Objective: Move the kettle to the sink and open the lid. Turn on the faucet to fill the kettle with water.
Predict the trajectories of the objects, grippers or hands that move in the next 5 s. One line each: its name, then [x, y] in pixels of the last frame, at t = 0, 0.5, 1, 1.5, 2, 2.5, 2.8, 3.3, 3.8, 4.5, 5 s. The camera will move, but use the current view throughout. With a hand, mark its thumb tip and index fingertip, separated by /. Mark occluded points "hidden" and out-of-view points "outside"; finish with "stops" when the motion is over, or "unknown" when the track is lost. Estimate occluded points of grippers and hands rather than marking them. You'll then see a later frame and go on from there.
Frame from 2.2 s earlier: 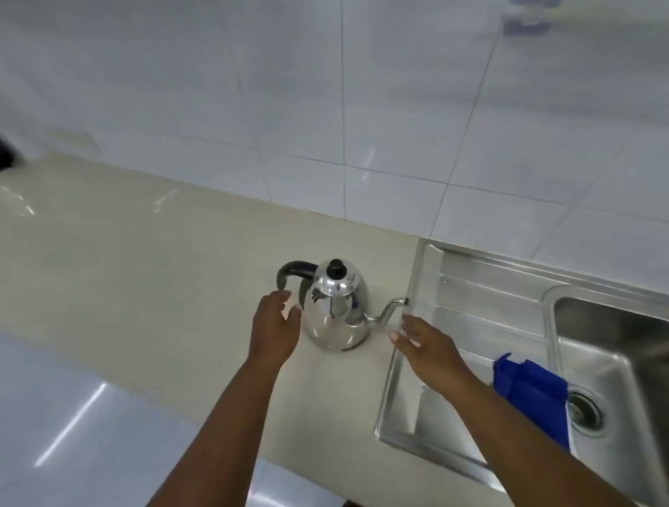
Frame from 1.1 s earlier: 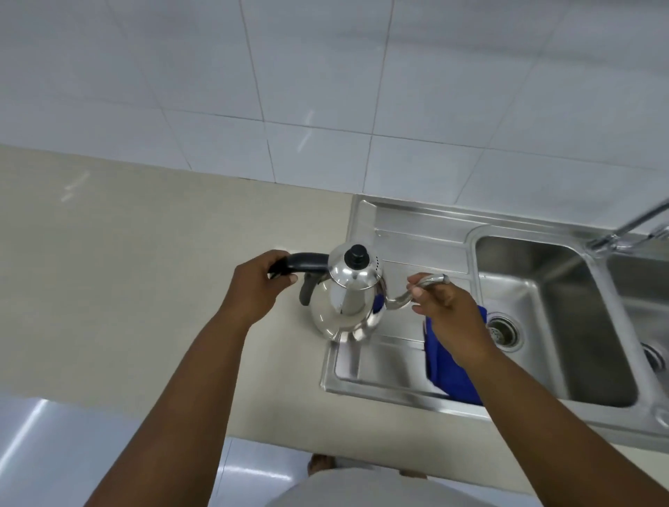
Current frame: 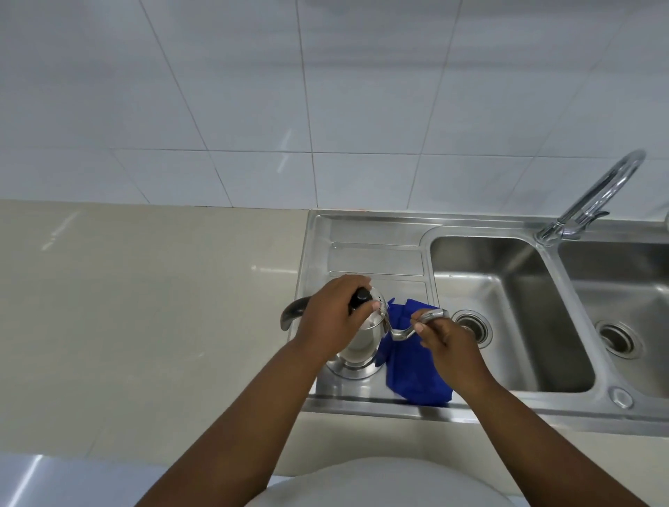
steel gooseneck kettle: [362, 337] [366, 337] [356, 331] [359, 330] [356, 330] [353, 327] [370, 327] [508, 324] [559, 292] [541, 270] [541, 262]
steel kettle lid with black knob: [363, 301] [365, 300] [262, 316] [237, 353] [231, 356] [225, 358] stops
chrome faucet lever: [594, 217] [594, 217] [594, 217] [594, 217] [594, 217] [594, 217] [594, 217] [594, 217] [594, 217] [601, 217] [615, 223]
left hand: [376, 301]/[368, 280] [367, 291]/[363, 275] [258, 309]/[254, 295] [236, 358]/[231, 346] [254, 337]/[240, 316] [300, 318]/[301, 306] [314, 317]/[313, 302] [449, 311]/[447, 297] [505, 279]/[498, 272] [496, 258]/[490, 252] [500, 252]/[491, 247]
right hand: [416, 326]/[411, 321] [417, 326]/[412, 323] [418, 326]/[414, 326] [422, 325]/[413, 325] [420, 325]/[411, 325] [414, 321]/[411, 321] [435, 319]/[427, 315] [573, 313]/[563, 309] [621, 282]/[617, 278] [613, 232]/[604, 213] [611, 251]/[613, 229]

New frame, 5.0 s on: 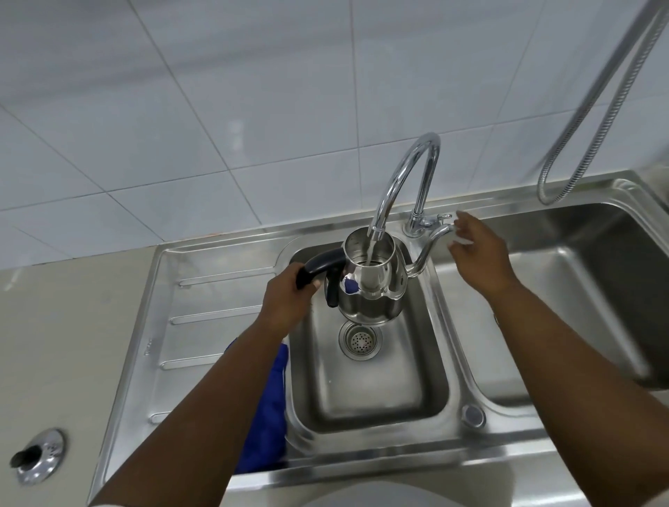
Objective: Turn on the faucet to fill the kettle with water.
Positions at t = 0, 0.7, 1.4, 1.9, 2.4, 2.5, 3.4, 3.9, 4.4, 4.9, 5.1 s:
right hand: [451, 247]/[454, 219] [422, 243]/[413, 239] [418, 242]/[409, 238] [416, 241]/[406, 237] [422, 242]/[412, 240] [423, 243]/[412, 240] [422, 242]/[413, 240] [425, 238]/[415, 239] [426, 237]/[417, 240] [422, 237]/[416, 235] [452, 242]/[443, 225]

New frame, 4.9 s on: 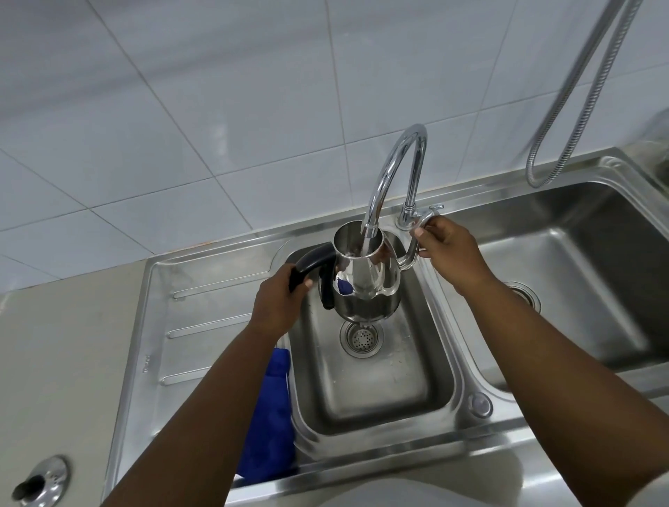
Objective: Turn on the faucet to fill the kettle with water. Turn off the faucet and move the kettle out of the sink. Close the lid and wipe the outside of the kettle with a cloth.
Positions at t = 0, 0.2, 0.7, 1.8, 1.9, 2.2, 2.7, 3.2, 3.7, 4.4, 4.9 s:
steel gooseneck kettle: [365, 274] [363, 272] [360, 266] [326, 338] [307, 349] [223, 387] [128, 429] [133, 431] [136, 428] [136, 427] [145, 427]
steel kettle lid with black knob: [41, 484] [41, 484] [41, 484] [41, 484] [41, 484] [41, 484] [41, 484] [41, 484] [41, 484] [57, 477] [61, 413]
left hand: [310, 279]/[302, 274] [305, 277]/[298, 272] [304, 273]/[297, 267] [260, 335]/[258, 326] [240, 346]/[237, 336] [153, 382]/[153, 369] [62, 428]/[62, 413] [71, 431]/[71, 417] [77, 437]/[80, 407] [29, 503]/[26, 476] [22, 436]/[22, 398]
right hand: [416, 230]/[409, 228] [446, 233]/[435, 217] [434, 238]/[437, 194] [396, 293]/[383, 289] [384, 305]/[372, 304] [306, 344]/[294, 335] [212, 394]/[202, 382] [208, 404]/[206, 388] [206, 402]/[195, 390] [201, 405]/[174, 408] [206, 402]/[202, 391]

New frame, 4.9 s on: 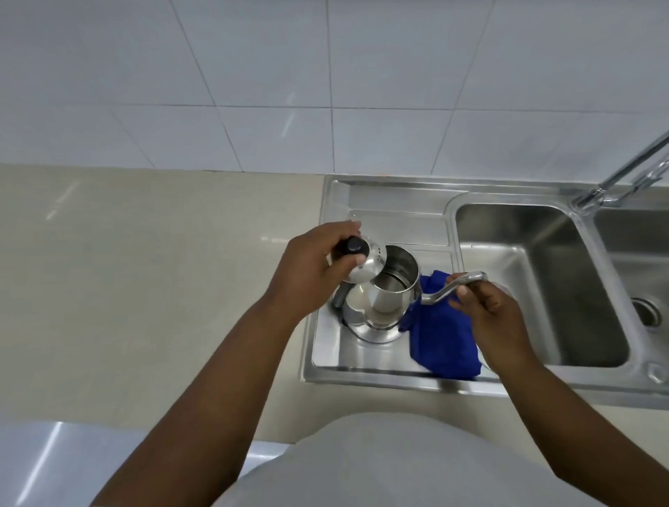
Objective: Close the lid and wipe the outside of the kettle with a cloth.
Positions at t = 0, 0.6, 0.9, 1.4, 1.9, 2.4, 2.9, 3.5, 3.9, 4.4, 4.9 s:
steel gooseneck kettle: [380, 299] [385, 302] [387, 302] [388, 302] [398, 303] [395, 300] [385, 296] [389, 293] [392, 294] [395, 295] [402, 289]
steel kettle lid with black knob: [362, 256] [397, 265] [396, 265] [394, 265] [405, 267] [397, 264] [387, 265] stops
blue cloth: [444, 329] [444, 329] [444, 329] [444, 329] [444, 329] [444, 329] [444, 329] [444, 329] [442, 305] [423, 272] [416, 278]
left hand: [358, 258]/[359, 229] [405, 265]/[403, 244] [401, 264]/[400, 237] [398, 258]/[401, 236] [411, 251]/[404, 248] [412, 256]/[406, 240] [397, 260]/[397, 241] [398, 259]/[398, 231] [397, 258]/[398, 229] [401, 257]/[399, 232] [398, 252]/[394, 225]
right hand: [459, 289]/[449, 280] [458, 289]/[450, 280] [458, 289]/[450, 279] [457, 289]/[448, 279] [455, 288]/[448, 277] [456, 288]/[448, 278] [443, 263]/[433, 256] [419, 288]/[426, 275] [429, 324]/[432, 297] [418, 279]/[416, 244] [425, 258]/[411, 240]

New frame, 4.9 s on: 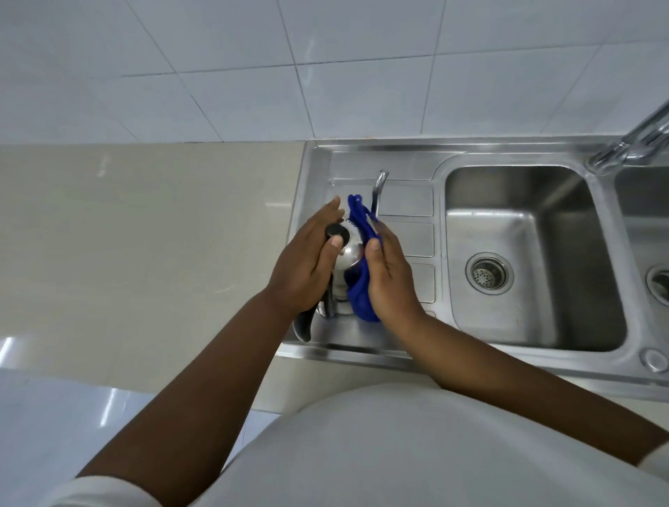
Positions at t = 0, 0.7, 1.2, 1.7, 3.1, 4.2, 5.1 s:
blue cloth: [361, 259] [360, 261] [371, 280] [370, 276] [376, 252] [369, 262] [357, 272]
left hand: [337, 233]/[340, 202] [333, 232]/[337, 210] [332, 234]/[332, 211] [333, 234]/[326, 214] [359, 233]/[338, 195] [364, 227]/[326, 189] [352, 226]/[329, 185]
right hand: [372, 238]/[365, 216] [371, 238]/[360, 219] [394, 250]/[376, 242] [381, 265]/[383, 243] [381, 208]/[358, 210] [379, 241]/[374, 217] [358, 211]/[339, 234]

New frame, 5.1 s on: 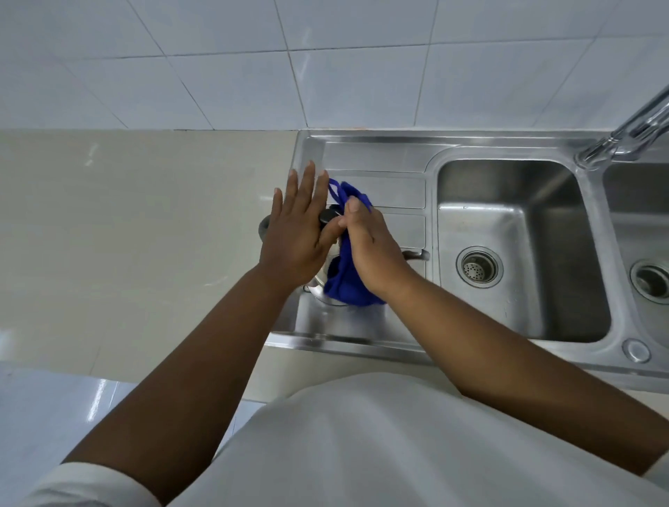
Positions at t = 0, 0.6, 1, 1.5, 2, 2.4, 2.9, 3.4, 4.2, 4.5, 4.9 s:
steel gooseneck kettle: [327, 267] [329, 271] [335, 271] [330, 276] [338, 273] [326, 278] [334, 274] [319, 277] [325, 281] [341, 277] [341, 282]
steel kettle lid with black knob: [330, 220] [333, 229] [337, 240] [335, 245] [332, 235] [329, 237] [329, 236] [321, 241] [324, 243] [334, 243] [333, 241]
blue cloth: [347, 256] [358, 253] [366, 262] [353, 260] [366, 255] [350, 266] [360, 259] [339, 237] [340, 256] [366, 266] [351, 251]
left hand: [344, 213]/[321, 172] [329, 212]/[329, 180] [344, 213]/[340, 185] [335, 213]/[329, 186] [345, 219]/[328, 179] [350, 226]/[333, 184] [354, 220]/[319, 195] [350, 231]/[339, 188] [350, 223]/[338, 190] [354, 224]/[330, 195] [354, 222]/[328, 193]
right hand: [350, 197]/[330, 222] [351, 164]/[331, 208] [370, 205]/[342, 230] [362, 214]/[341, 204] [347, 218]/[347, 231] [359, 228]/[349, 208] [369, 211]/[343, 220] [351, 224]/[337, 206] [362, 222]/[336, 215] [382, 235]/[359, 231] [372, 214]/[341, 207]

